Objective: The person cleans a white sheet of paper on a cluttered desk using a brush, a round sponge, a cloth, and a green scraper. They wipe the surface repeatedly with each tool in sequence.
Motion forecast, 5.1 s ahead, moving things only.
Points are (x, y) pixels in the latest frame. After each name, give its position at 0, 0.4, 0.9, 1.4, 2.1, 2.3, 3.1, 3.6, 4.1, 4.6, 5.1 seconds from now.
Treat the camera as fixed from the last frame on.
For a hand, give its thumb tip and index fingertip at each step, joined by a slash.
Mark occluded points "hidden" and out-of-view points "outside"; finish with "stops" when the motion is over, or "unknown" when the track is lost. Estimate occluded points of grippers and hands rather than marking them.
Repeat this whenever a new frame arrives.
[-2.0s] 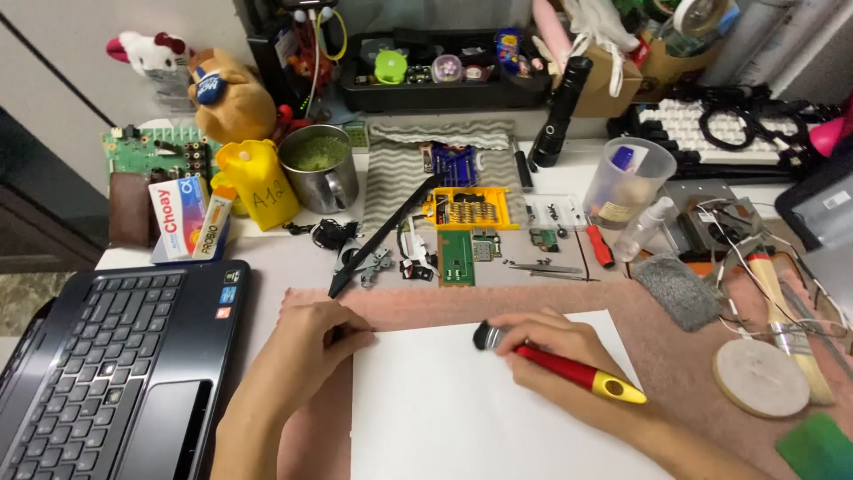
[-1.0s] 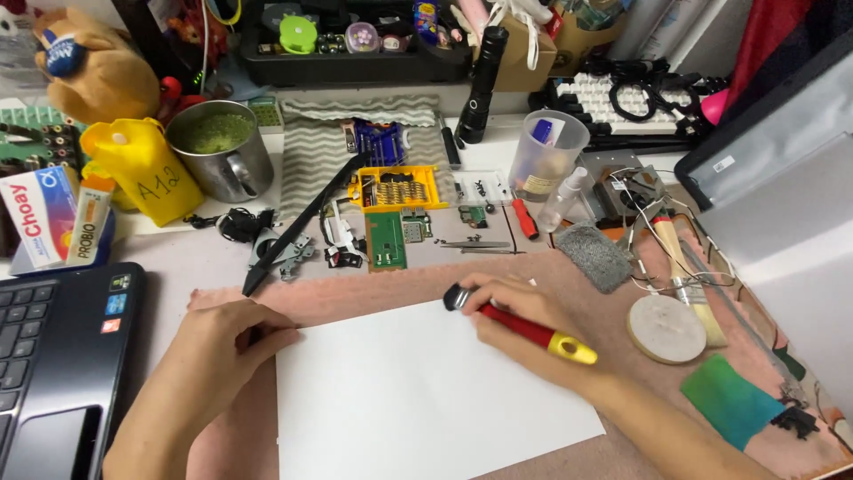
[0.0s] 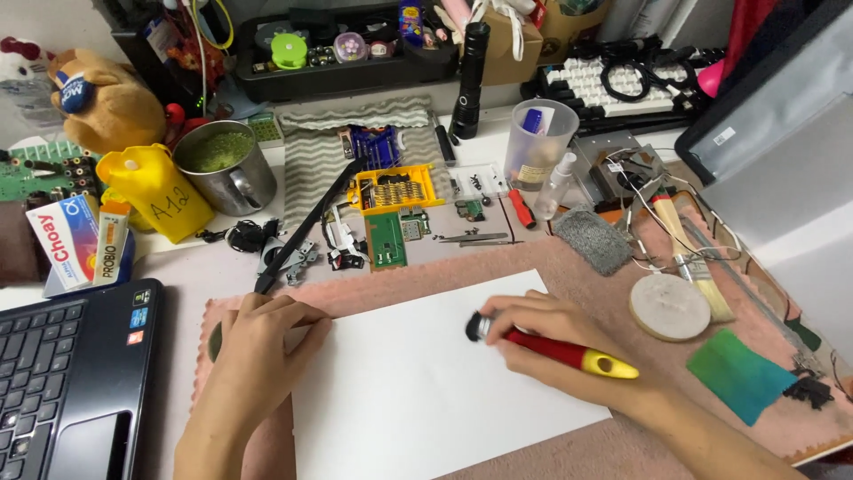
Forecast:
red and yellow brush with black bristles: (550, 348) (543, 363) (570, 419) (587, 414) (629, 444) (606, 449) (624, 450) (631, 416) (578, 387) (582, 375) (561, 334)
right hand: (506, 349)/(493, 351) (495, 360)/(484, 358) (520, 421)/(500, 431) (523, 417)/(502, 378) (549, 445)/(543, 444) (528, 445)/(526, 443) (548, 448)/(549, 452) (552, 417)/(548, 410) (514, 375)/(509, 365) (513, 372)/(514, 368) (505, 320)/(505, 318)

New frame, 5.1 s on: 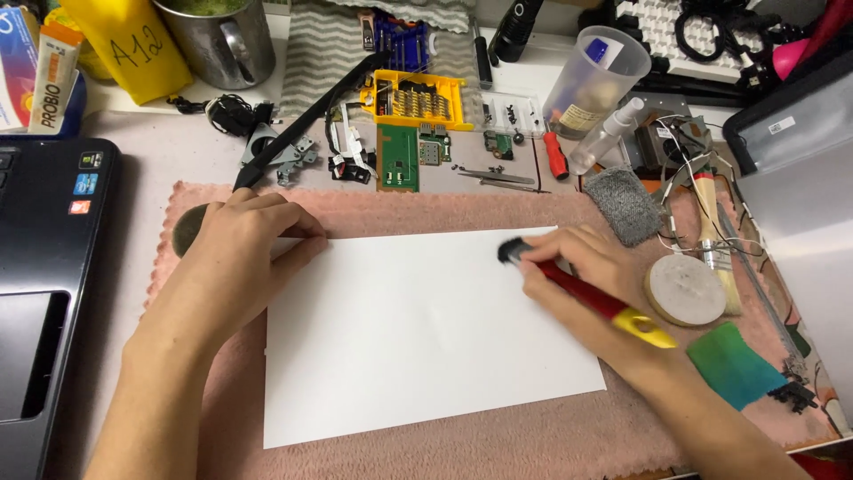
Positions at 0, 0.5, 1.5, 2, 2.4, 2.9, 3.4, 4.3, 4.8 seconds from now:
red and yellow brush with black bristles: (586, 295) (565, 286) (598, 294) (581, 317) (605, 339) (605, 343) (640, 391) (665, 420) (689, 447)
left hand: (318, 247)/(314, 242) (317, 248)/(317, 242) (500, 370)/(489, 305) (524, 393)/(496, 310) (525, 393)/(500, 308) (526, 393)/(497, 310) (523, 390)/(499, 308) (522, 386)/(502, 307) (515, 386)/(494, 306)
right hand: (527, 269)/(527, 267) (505, 269)/(499, 260) (537, 276)/(534, 271) (527, 291)/(528, 281) (540, 313)/(543, 307) (548, 312)/(550, 302) (561, 369)/(568, 361) (583, 378)/(584, 364) (596, 407)/(584, 397)

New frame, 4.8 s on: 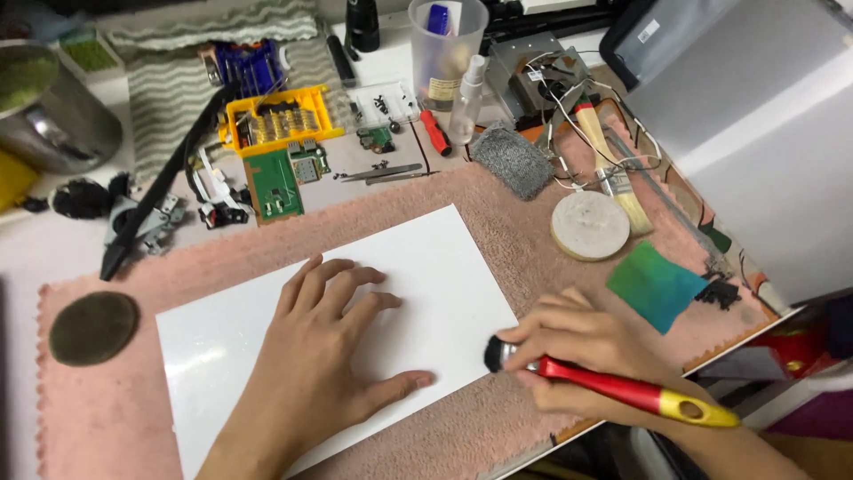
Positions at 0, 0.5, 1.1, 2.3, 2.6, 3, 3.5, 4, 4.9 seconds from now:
red and yellow brush with black bristles: (610, 387) (585, 312) (569, 270) (234, 250) (221, 259) (298, 232) (521, 155) (250, 236) (543, 160)
left hand: (434, 382)/(395, 309) (436, 379)/(395, 305) (438, 371)/(387, 305) (142, 312)/(128, 305) (156, 308)/(135, 305) (161, 316)/(136, 301) (155, 318)/(144, 312) (164, 325)/(142, 299) (190, 338)/(178, 295)
right hand: (522, 375)/(506, 369) (501, 302)/(493, 286) (492, 282)/(477, 274) (179, 309)/(175, 282) (178, 306)/(175, 297) (254, 278)/(248, 267) (471, 187)/(473, 192) (200, 282)/(205, 265) (490, 189)/(492, 179)

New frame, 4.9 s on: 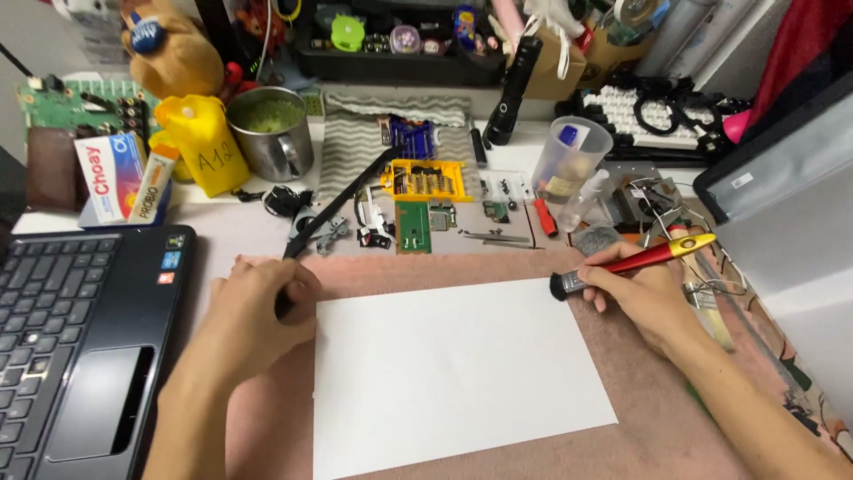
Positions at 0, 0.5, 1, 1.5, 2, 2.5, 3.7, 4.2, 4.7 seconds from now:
red and yellow brush with black bristles: (633, 263) (411, 282) (456, 289) (638, 281) (382, 308) (522, 299) (392, 335) (637, 301) (423, 337)
left hand: (315, 330)/(315, 294) (316, 394)/(319, 294) (315, 393)/(314, 291) (319, 395)/(304, 298) (326, 418)/(296, 292) (323, 420)/(303, 307) (322, 455)/(315, 342) (324, 456)/(316, 347) (327, 478)/(318, 346)
right hand: (580, 276)/(582, 268) (357, 309)/(365, 310) (413, 307)/(420, 303) (581, 287)/(588, 290) (332, 330)/(343, 325) (472, 314)/(484, 310) (345, 369)/(354, 361) (581, 317)/(590, 318) (368, 362)/(378, 358)

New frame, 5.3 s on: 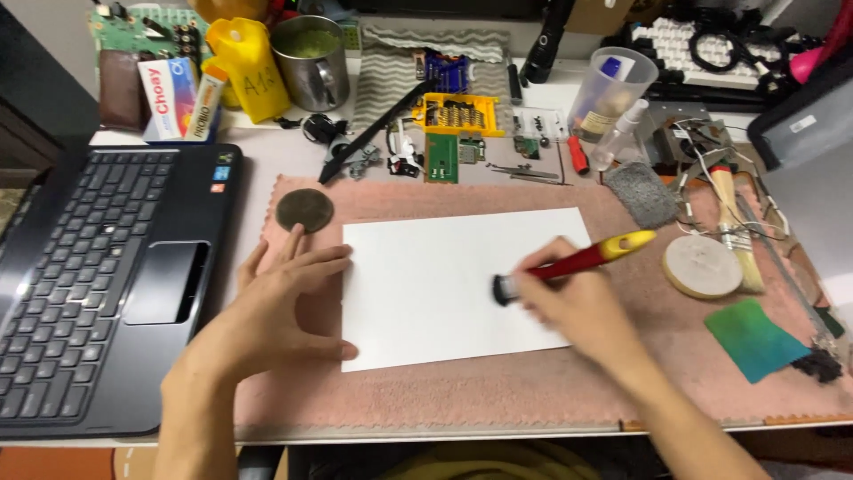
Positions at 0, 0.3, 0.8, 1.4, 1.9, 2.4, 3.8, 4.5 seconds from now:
red and yellow brush with black bristles: (574, 263) (684, 262) (459, 281) (581, 277) (662, 261) (424, 321) (607, 254) (791, 311)
left hand: (352, 360)/(352, 264) (355, 362)/(353, 263) (353, 289)/(351, 270) (356, 299)/(352, 276) (359, 314)/(355, 299) (351, 330)/(317, 322) (564, 333)/(540, 233) (565, 305)/(549, 225)
right hand: (513, 280)/(520, 275) (621, 273)/(627, 277) (404, 300)/(411, 292) (522, 292)/(525, 284) (583, 270)/(591, 265) (377, 342)/(387, 337) (570, 234)/(567, 226) (713, 279)/(701, 271)

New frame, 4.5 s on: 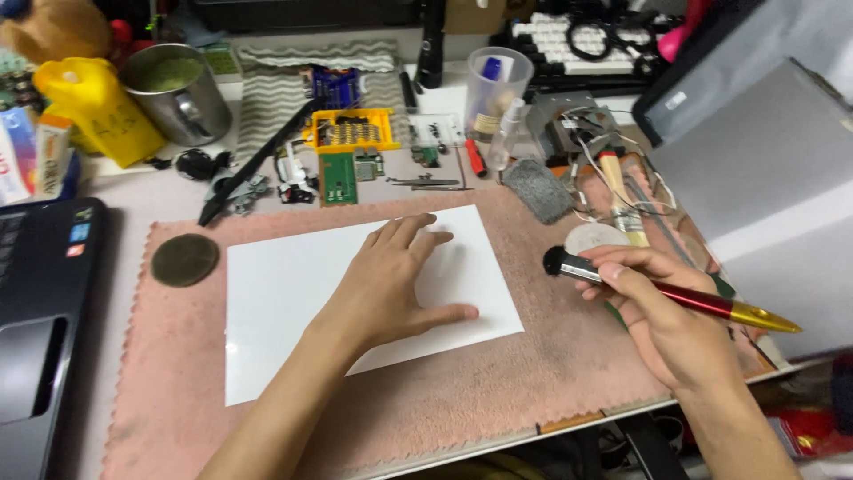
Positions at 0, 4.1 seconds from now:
red and yellow brush with black bristles: (673, 293) (497, 221)
left hand: (473, 318)/(450, 237) (213, 273)/(143, 218)
right hand: (605, 271)/(595, 264) (482, 195)/(485, 169)

